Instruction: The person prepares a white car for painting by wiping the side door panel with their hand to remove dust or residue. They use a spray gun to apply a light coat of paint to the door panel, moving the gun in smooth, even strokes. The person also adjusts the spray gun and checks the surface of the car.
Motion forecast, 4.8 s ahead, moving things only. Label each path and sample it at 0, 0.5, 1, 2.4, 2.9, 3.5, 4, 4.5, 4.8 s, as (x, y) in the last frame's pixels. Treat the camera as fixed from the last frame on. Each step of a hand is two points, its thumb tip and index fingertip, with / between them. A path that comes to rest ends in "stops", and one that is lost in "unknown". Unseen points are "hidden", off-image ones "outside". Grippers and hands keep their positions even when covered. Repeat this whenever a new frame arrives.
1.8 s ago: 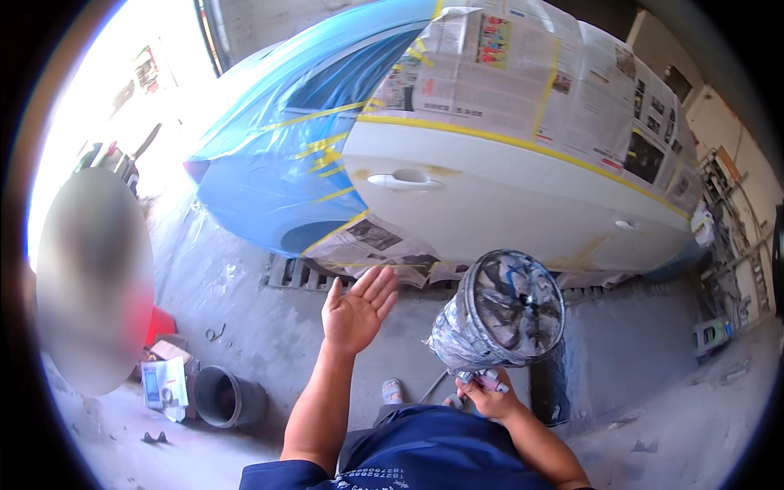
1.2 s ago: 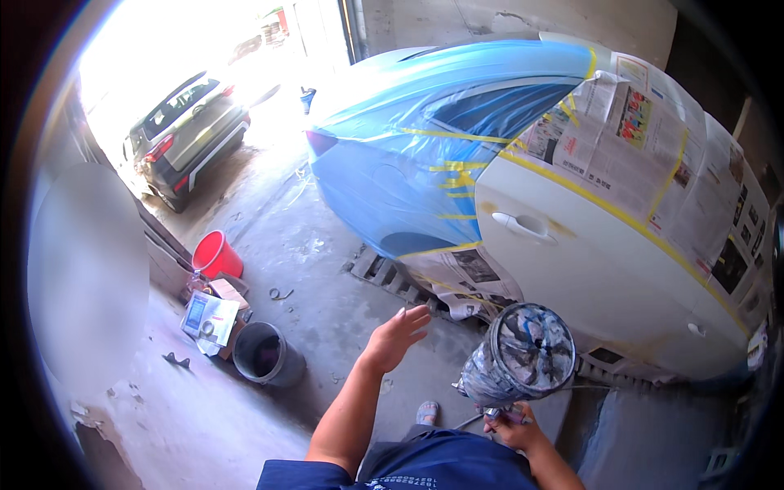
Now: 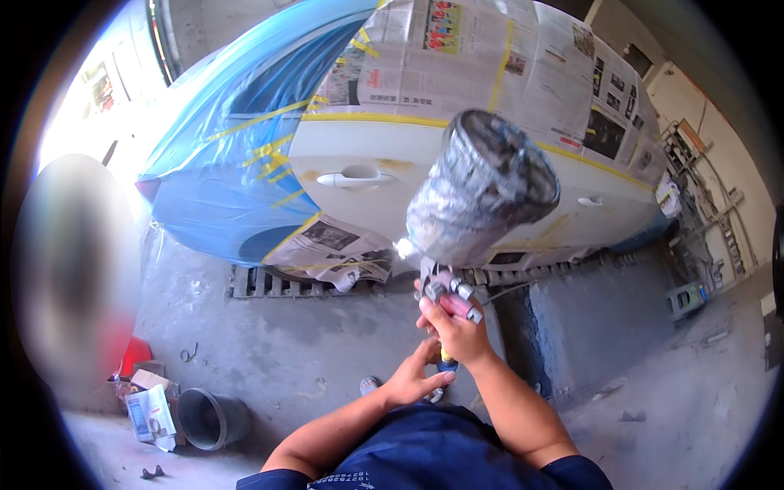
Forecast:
paint spray gun with metal cup: (451, 233) (517, 211) (552, 200) (581, 306) (578, 302) (507, 255) (548, 202) (669, 162) (668, 226)
gray air hose: (500, 295) (416, 375) (414, 375) (434, 398) (440, 401) (421, 370) (417, 361) (397, 357) (384, 358)
left hand: (452, 375)/(446, 342) (472, 354)/(466, 343) (482, 360)/(476, 343) (461, 335)/(465, 309) (454, 336)/(456, 314) (397, 320)/(401, 320) (441, 399)/(436, 373) (380, 394)/(373, 388) (359, 393)/(353, 391)
right hand: (425, 302)/(419, 288) (467, 293)/(465, 262) (480, 299)/(482, 260) (500, 369)/(490, 331) (499, 368)/(489, 339) (470, 331)/(463, 314) (488, 282)/(487, 257) (595, 234)/(603, 195) (598, 286)/(613, 253)

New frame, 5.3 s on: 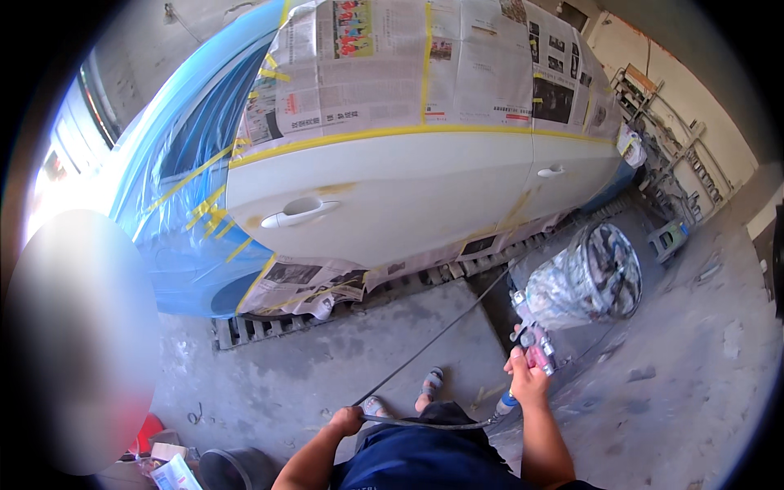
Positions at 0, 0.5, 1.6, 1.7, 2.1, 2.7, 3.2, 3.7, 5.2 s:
paint spray gun with metal cup: (551, 300) (549, 274) (557, 367) (558, 368) (556, 361) (556, 368) (558, 378) (555, 362) (345, 300)
gray air hose: (382, 383) (387, 373) (395, 365) (396, 365) (387, 363) (384, 361) (389, 362) (358, 366) (259, 401)
left hand: (365, 420)/(361, 417) (361, 405)/(363, 402) (355, 397)/(356, 396) (355, 399)/(356, 398) (343, 405)/(345, 404) (336, 406)/(339, 404) (340, 402)/(342, 402) (339, 400)/(342, 398) (251, 436)/(254, 434)
right hand: (515, 352)/(518, 332) (522, 312)/(522, 301) (527, 378)/(529, 379) (528, 378)/(529, 379) (537, 372)/(529, 378) (536, 379)/(526, 385) (527, 389)/(525, 393) (527, 377)/(525, 375) (315, 337)/(311, 337)

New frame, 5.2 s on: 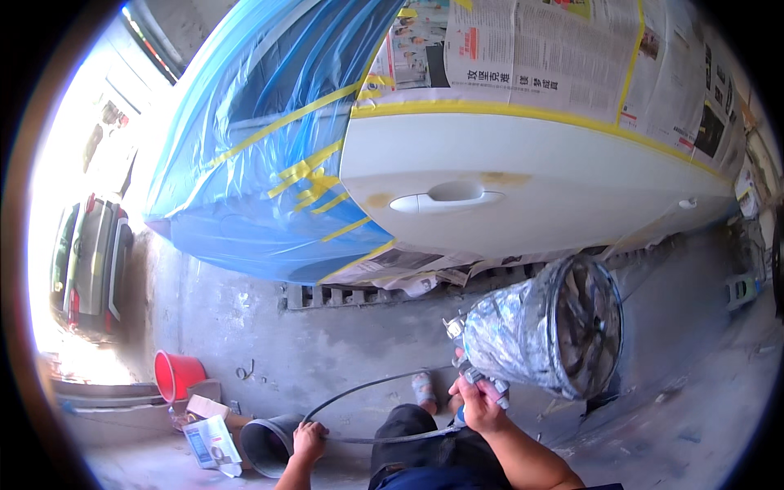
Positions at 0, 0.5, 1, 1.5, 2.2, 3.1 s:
paint spray gun with metal cup: (508, 341) (440, 349) (463, 337) (476, 330) (449, 342) (560, 341)
left hand: (321, 436)/(325, 434) (296, 430)/(300, 428) (302, 421)/(306, 420) (306, 426)/(310, 425) (301, 431)/(305, 430) (316, 423)/(321, 421)
right hand: (460, 381)/(453, 379) (396, 378)/(397, 380) (409, 370)/(407, 367) (423, 365)/(423, 360) (396, 373)/(395, 364) (514, 377)/(500, 351)

